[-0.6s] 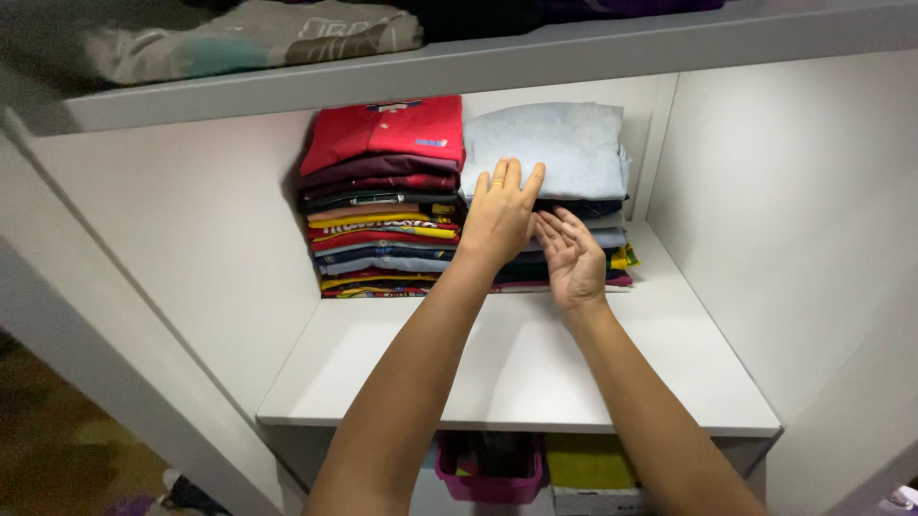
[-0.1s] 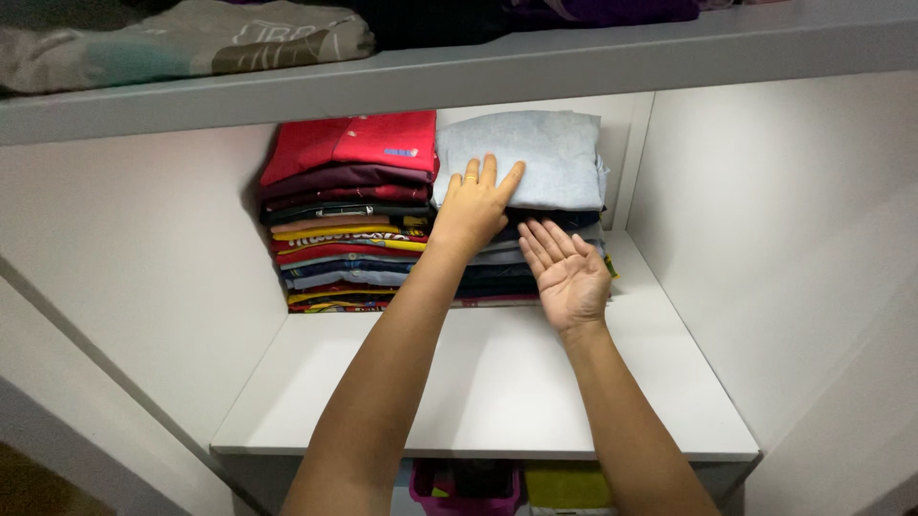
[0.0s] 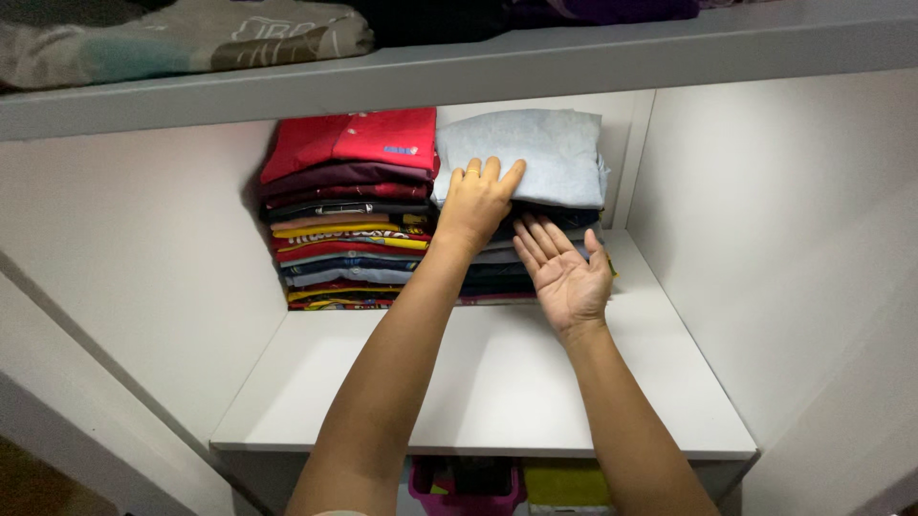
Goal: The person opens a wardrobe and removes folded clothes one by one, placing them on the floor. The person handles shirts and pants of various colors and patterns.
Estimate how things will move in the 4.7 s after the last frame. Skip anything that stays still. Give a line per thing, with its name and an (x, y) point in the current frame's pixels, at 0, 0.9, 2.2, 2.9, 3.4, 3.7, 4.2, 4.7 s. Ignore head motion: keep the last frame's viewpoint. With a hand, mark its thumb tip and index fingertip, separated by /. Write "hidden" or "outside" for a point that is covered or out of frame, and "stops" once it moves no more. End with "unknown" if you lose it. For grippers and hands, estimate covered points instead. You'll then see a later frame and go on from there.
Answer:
folded light-blue jeans and dark garment bundle: (519, 159) (539, 325) (497, 487) outside outside outside outside outside
left hand: (503, 198)/(521, 160) (521, 404)/(447, 271) (403, 496)/(431, 488) outside outside outside outside outside
right hand: (594, 229)/(542, 218) (613, 311)/(568, 281) (580, 486)/(576, 473) outside outside outside outside outside

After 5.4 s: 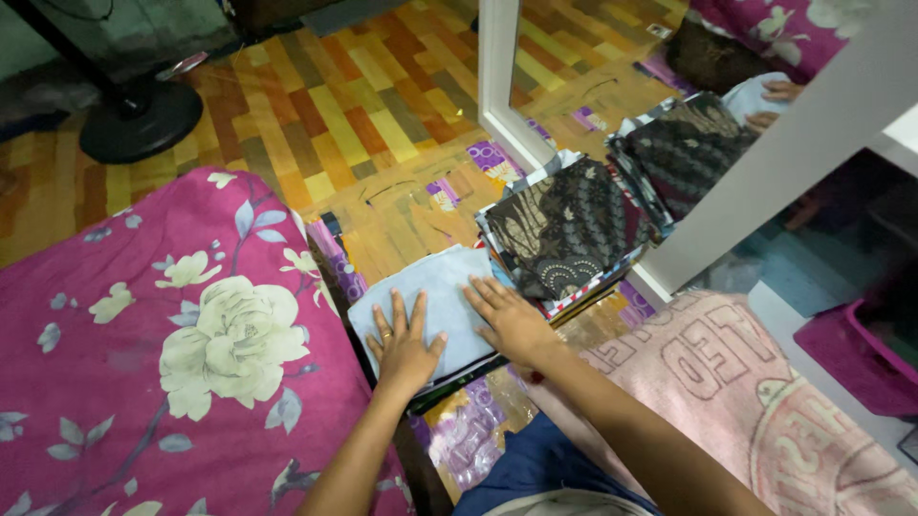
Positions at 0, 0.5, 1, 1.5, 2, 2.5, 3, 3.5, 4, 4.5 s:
left hand: (446, 337)/(422, 292) (538, 331)/(528, 271) (745, 316)/(794, 242) outside outside outside outside outside outside outside
right hand: (477, 330)/(463, 286) (570, 309)/(575, 262) (868, 289)/outside outside outside outside outside outside outside outside

